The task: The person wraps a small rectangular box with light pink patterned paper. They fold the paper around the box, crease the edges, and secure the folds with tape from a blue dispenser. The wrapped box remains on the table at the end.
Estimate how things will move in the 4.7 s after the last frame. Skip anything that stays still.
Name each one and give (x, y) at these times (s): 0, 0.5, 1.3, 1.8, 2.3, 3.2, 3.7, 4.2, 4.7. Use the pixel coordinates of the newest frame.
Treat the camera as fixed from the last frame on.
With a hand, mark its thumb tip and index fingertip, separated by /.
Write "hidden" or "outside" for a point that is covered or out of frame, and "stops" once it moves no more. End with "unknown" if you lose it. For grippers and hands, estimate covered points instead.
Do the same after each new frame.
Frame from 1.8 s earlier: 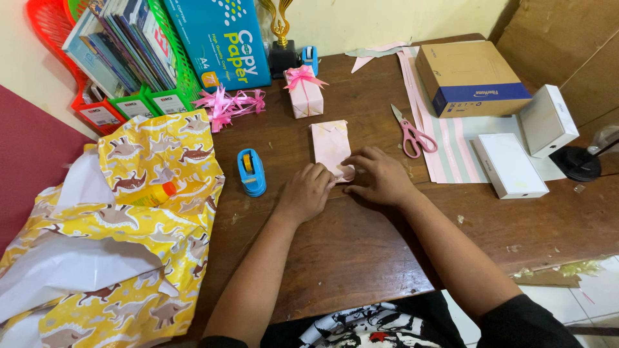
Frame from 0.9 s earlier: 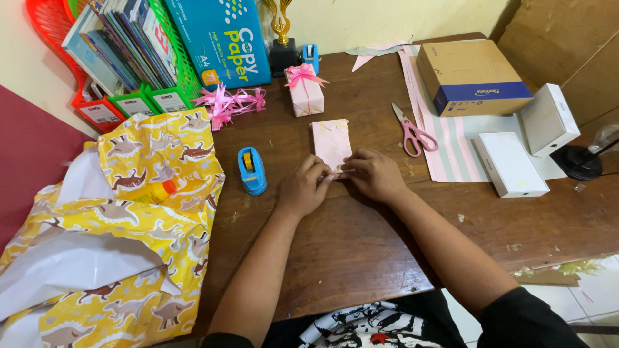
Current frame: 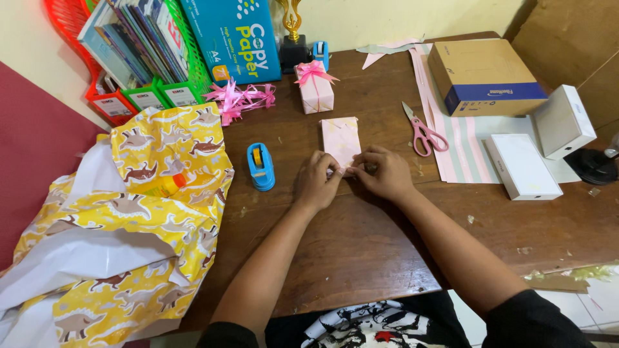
left hand: (342, 169)/(335, 171) (348, 166)/(335, 171) (342, 167)/(337, 157) (334, 164)/(341, 157) (341, 165)/(333, 165) (344, 165)/(343, 155) (348, 160)/(344, 159) stops
right hand: (353, 170)/(356, 163) (353, 169)/(355, 161) (355, 168)/(360, 152) (356, 169)/(350, 146) (356, 169)/(351, 151) (352, 166)/(354, 153) (353, 168)/(354, 154) (355, 172)/(354, 157) (356, 169)/(357, 162)

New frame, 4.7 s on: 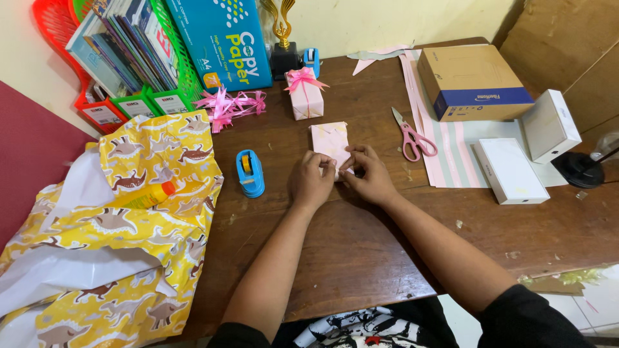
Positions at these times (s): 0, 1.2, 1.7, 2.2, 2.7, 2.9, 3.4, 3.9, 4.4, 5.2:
left hand: (334, 163)/(330, 166) (326, 166)/(325, 168) (325, 165)/(324, 168) (326, 164)/(325, 169) (306, 152)/(313, 159) (310, 154)/(307, 158) (309, 154)/(305, 152) (314, 155)/(312, 156) (303, 154)/(299, 152) (310, 155)/(308, 150)

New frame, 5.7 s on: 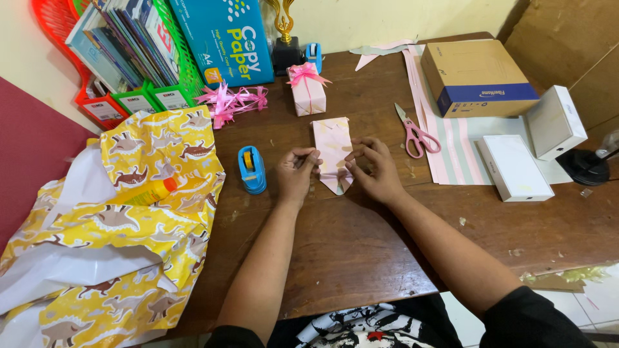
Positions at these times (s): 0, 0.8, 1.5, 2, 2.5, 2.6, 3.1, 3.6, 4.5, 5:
left hand: (316, 153)/(314, 152) (308, 149)/(314, 154) (307, 148)/(310, 146) (306, 149)/(303, 144) (308, 150)/(306, 151) (301, 150)/(305, 145) (307, 147)/(302, 154) (290, 149)/(287, 138) (237, 160)/(229, 158) (240, 169)/(234, 174)
right hand: (348, 165)/(351, 160) (351, 165)/(353, 159) (351, 164)/(353, 158) (349, 165)/(352, 160) (350, 165)/(352, 159) (350, 165)/(351, 160) (349, 164)/(351, 160) (349, 164)/(350, 161) (269, 191)/(263, 172) (247, 178)/(245, 163)

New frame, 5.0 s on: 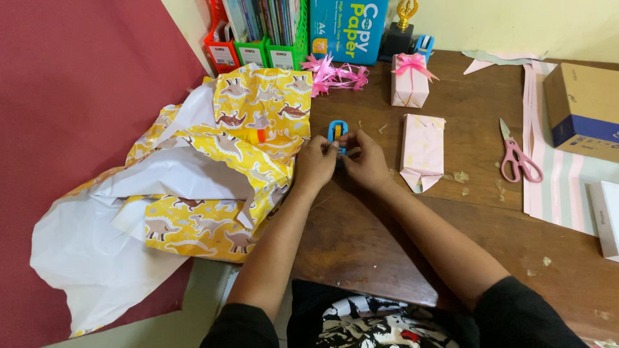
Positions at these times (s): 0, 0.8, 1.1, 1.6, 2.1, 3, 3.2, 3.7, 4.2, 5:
left hand: (336, 144)/(328, 147) (337, 145)/(333, 151) (337, 154)/(333, 162) (339, 165)/(334, 174) (352, 175)/(344, 178) (418, 187)/(428, 175) (424, 185)/(426, 177) (424, 193)/(430, 166) (428, 182)/(434, 167) (428, 179)/(431, 164)
right hand: (342, 155)/(345, 140) (342, 160)/(346, 149) (341, 159)/(346, 149) (336, 158)/(347, 149) (349, 164)/(347, 148) (439, 188)/(443, 180) (443, 196)/(440, 183) (441, 188)/(439, 179) stops

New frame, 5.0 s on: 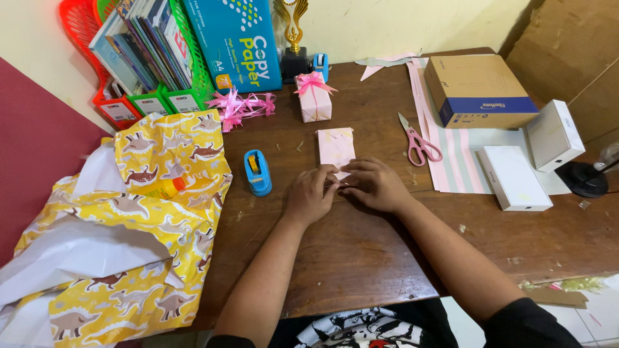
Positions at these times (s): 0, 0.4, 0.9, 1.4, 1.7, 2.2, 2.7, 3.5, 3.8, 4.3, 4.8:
left hand: (337, 185)/(334, 171) (337, 184)/(331, 171) (337, 179)/(326, 164) (336, 178)/(325, 164) (339, 181)/(328, 159) (332, 175)/(319, 156) (334, 177)/(317, 158) (328, 170)/(322, 174) (330, 180)/(328, 181) (338, 193)/(338, 181) (339, 193)/(337, 183)
right hand: (347, 192)/(347, 182) (350, 185)/(351, 179) (347, 186)/(352, 178) (348, 181)/(348, 175) (347, 179)/(350, 167) (350, 182)/(342, 177) (347, 180)/(345, 176) (351, 182)/(341, 179) (352, 182)/(342, 178) (345, 193)/(343, 176) (344, 190)/(343, 176)

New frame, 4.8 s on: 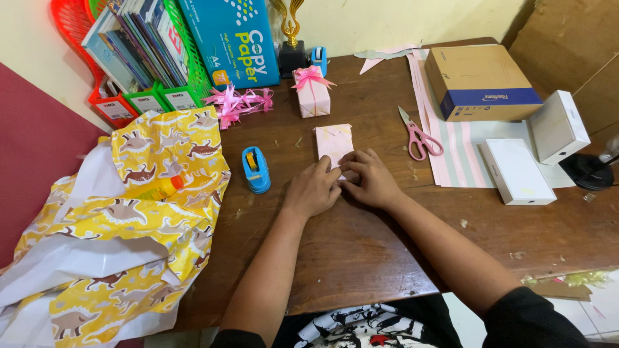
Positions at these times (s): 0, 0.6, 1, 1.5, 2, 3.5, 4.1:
left hand: (338, 187)/(336, 177) (333, 181)/(324, 174) (331, 179)/(323, 171) (320, 176)/(318, 166) (326, 177)/(321, 177) (331, 186)/(326, 182) (324, 182)/(322, 181)

